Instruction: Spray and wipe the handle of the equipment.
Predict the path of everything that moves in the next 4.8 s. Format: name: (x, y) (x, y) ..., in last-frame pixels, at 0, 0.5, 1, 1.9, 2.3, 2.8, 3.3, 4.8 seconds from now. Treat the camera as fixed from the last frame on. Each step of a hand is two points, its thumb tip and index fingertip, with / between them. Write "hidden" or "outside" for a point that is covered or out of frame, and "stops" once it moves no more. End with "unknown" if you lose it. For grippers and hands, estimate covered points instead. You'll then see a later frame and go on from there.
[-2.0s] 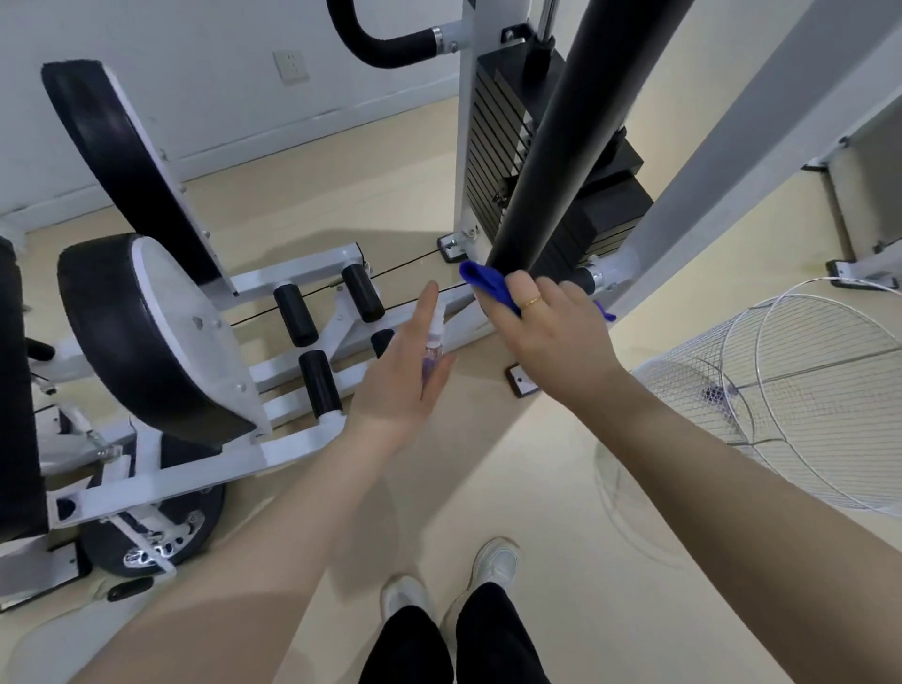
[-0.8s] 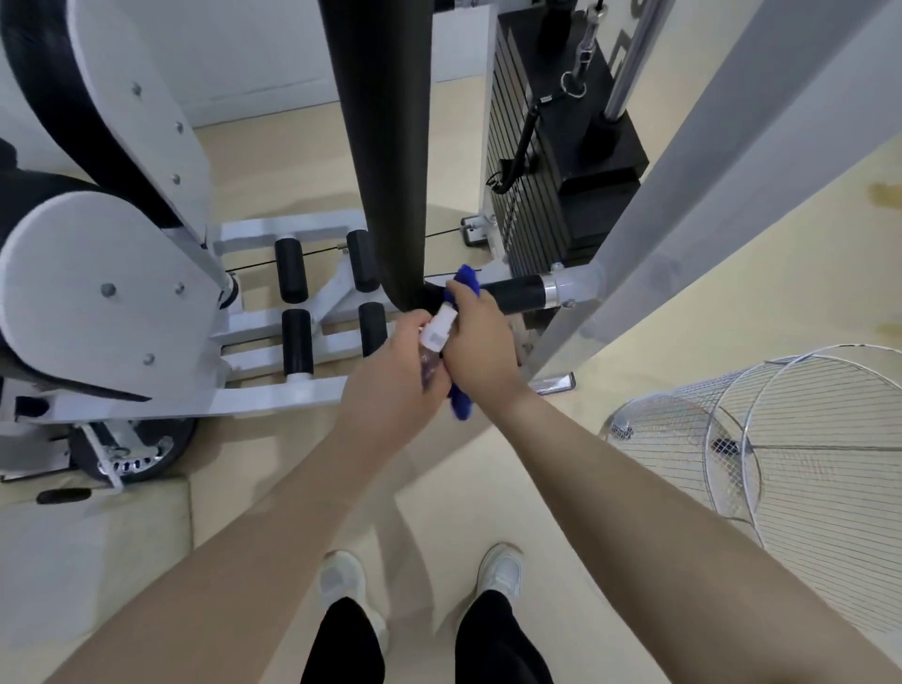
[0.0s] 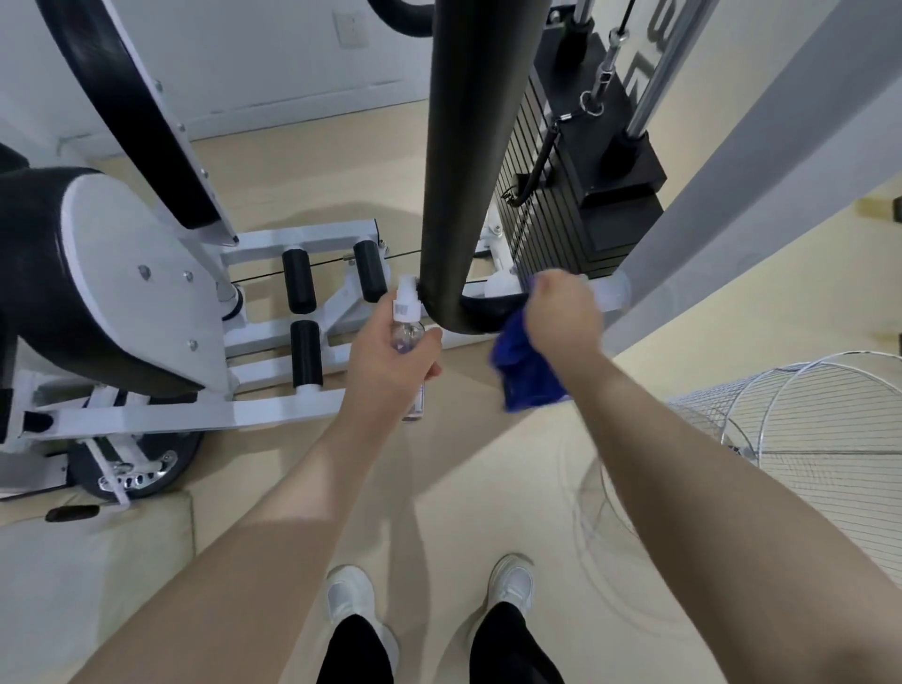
small clear spray bottle: (409, 338) (404, 335) (401, 352) (312, 347) (280, 325) (290, 311) (303, 364) (194, 127)
blue cloth: (524, 364) (477, 369) (465, 357) (371, 320) (508, 272) (549, 202) (494, 316) (364, 256)
left hand: (434, 326)/(429, 304) (433, 321)/(431, 285) (426, 342)/(421, 307) (346, 331)/(345, 294) (317, 305)/(316, 283) (326, 292)/(327, 278) (328, 347)/(327, 337) (203, 132)/(176, 26)
right hand: (541, 289)/(529, 298) (484, 318)/(467, 288) (479, 290)/(457, 290) (394, 317)/(364, 284) (407, 294)/(412, 289) (405, 206)/(408, 193) (420, 317)/(419, 309) (339, 181)/(323, 92)

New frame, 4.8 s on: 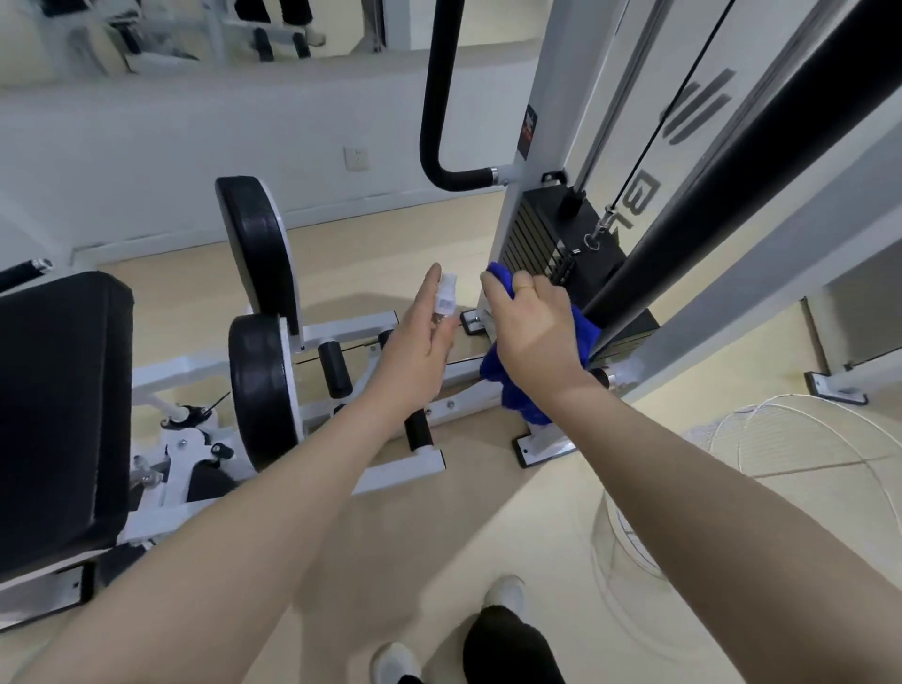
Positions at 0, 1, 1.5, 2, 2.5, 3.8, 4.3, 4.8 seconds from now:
small clear spray bottle: (443, 307) hidden hidden hidden (411, 173) (408, 160) (409, 165) (374, 165)
blue cloth: (524, 369) (449, 195) (456, 191) (469, 215) (443, 216) (459, 204) (437, 198) (424, 169)
left hand: (453, 311)/(435, 256) (425, 136)/(435, 104) (426, 115)/(429, 86) (438, 172)/(441, 146) (417, 178)/(404, 149) (426, 153)/(416, 146) (423, 161)/(415, 139) (385, 157)/(377, 137)
right hand: (507, 326)/(496, 278) (477, 148)/(474, 138) (479, 153)/(476, 143) (490, 175)/(489, 167) (455, 185)/(451, 166) (470, 162)/(470, 169) (445, 163)/(439, 160) (426, 143)/(427, 132)

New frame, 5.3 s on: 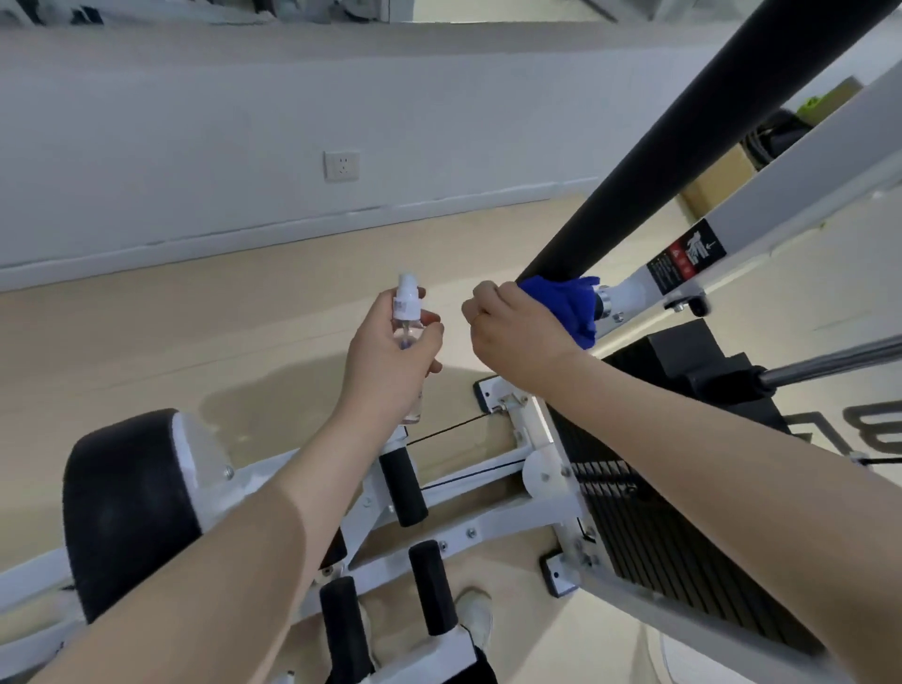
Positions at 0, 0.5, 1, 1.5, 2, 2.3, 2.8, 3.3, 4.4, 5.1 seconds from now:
small clear spray bottle: (407, 336) (419, 341) (436, 341) (442, 297) (551, 234) (860, 31) outside (655, 103) (665, 27) outside
blue cloth: (564, 305) (563, 302) (598, 279) (644, 245) (823, 123) (755, 277) outside (781, 279) outside outside
left hand: (434, 322)/(432, 293) (450, 327)/(454, 301) (468, 326)/(469, 296) (468, 269)/(469, 245) (604, 237)/(581, 166) outside unknown
right hand: (512, 337)/(509, 333) (502, 321)/(503, 320) (517, 312)/(521, 309) (550, 283)/(548, 279) (696, 205)/(661, 186) (847, 94)/(778, 109) outside (778, 144)/(732, 127) outside outside

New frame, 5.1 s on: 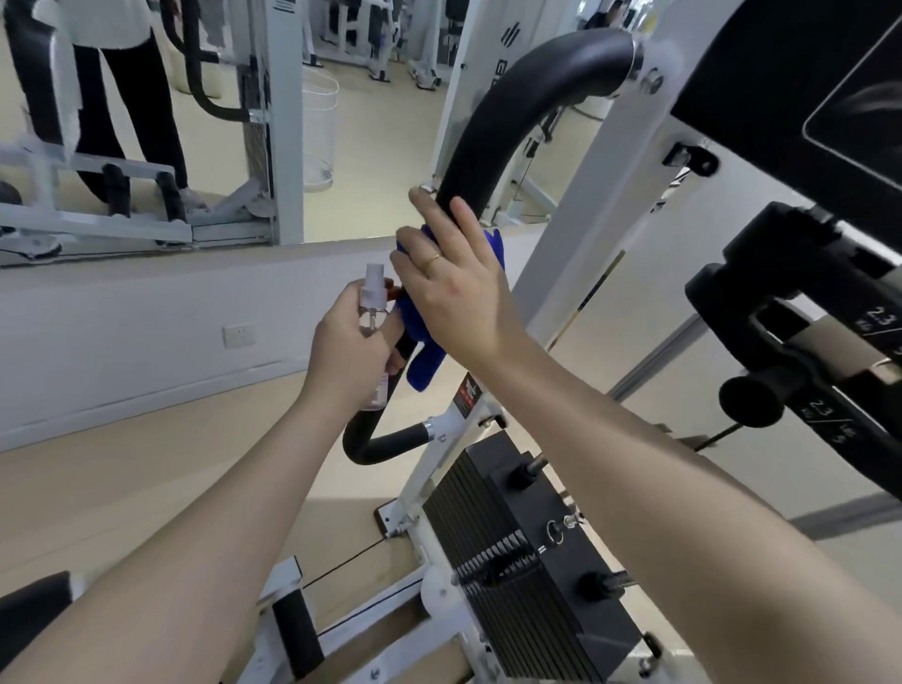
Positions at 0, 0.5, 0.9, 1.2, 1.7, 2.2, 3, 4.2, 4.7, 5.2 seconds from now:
small clear spray bottle: (374, 327) (430, 236) (418, 208) (422, 136) (400, 133) (392, 179) (363, 206) (312, 243) (301, 355) (314, 404)
blue cloth: (430, 322) (502, 220) (512, 219) (561, 180) (564, 191) (505, 185) (515, 189) (548, 151) (437, 366) (373, 373)
left hand: (397, 304)/(400, 295) (460, 235)/(440, 212) (458, 230)/(438, 216) (473, 183)/(463, 151) (473, 183)/(453, 148) (456, 202)/(437, 179) (433, 238)/(428, 200) (381, 266)/(374, 235) (365, 356)/(366, 326) (352, 404)/(359, 355)
right hand: (424, 239)/(424, 259) (558, 91)/(540, 59) (581, 81)/(534, 44) (623, 75)/(582, 32) (655, 82)/(621, 24) (494, 18)/(494, 56) (497, 131)/(471, 124) (462, 144)/(454, 150) (494, 275)/(475, 247) (424, 343)/(416, 315)

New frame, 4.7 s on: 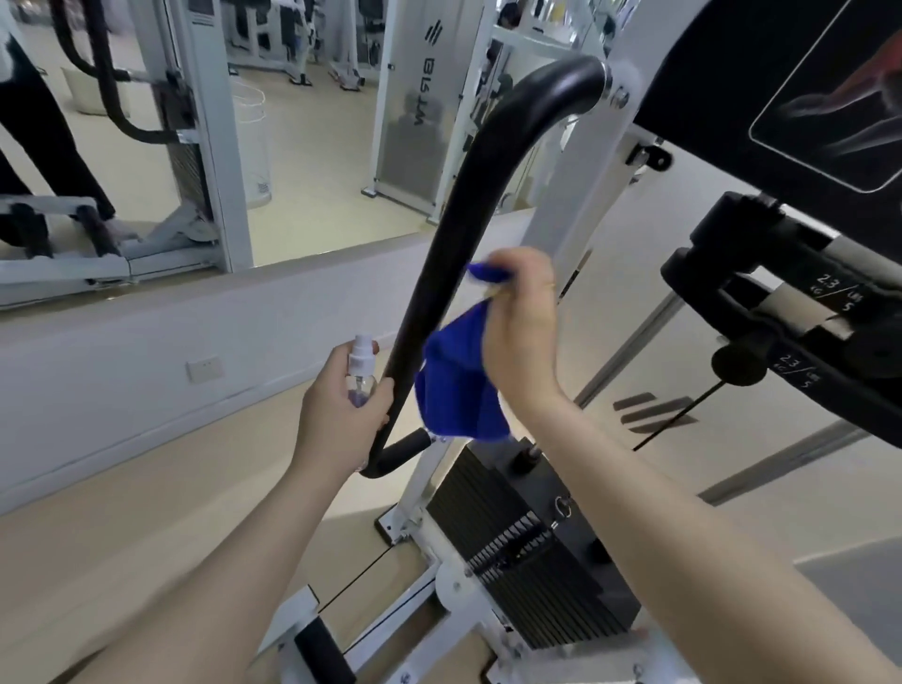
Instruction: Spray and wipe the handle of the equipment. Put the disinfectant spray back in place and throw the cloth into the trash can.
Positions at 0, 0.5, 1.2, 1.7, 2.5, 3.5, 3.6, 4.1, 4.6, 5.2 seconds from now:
small clear spray bottle: (361, 386) (355, 426) (319, 527) outside outside outside outside outside outside hidden
blue cloth: (459, 374) (386, 388) (393, 555) (399, 654) outside outside outside outside outside outside
left hand: (386, 374)/(382, 346) (372, 422)/(372, 374) (339, 512)/(333, 493) (372, 650)/(343, 578) outside outside outside outside outside outside
right hand: (501, 283)/(481, 259) (431, 353)/(418, 327) (391, 516)/(380, 492) (416, 617)/(395, 589) outside outside outside outside outside outside

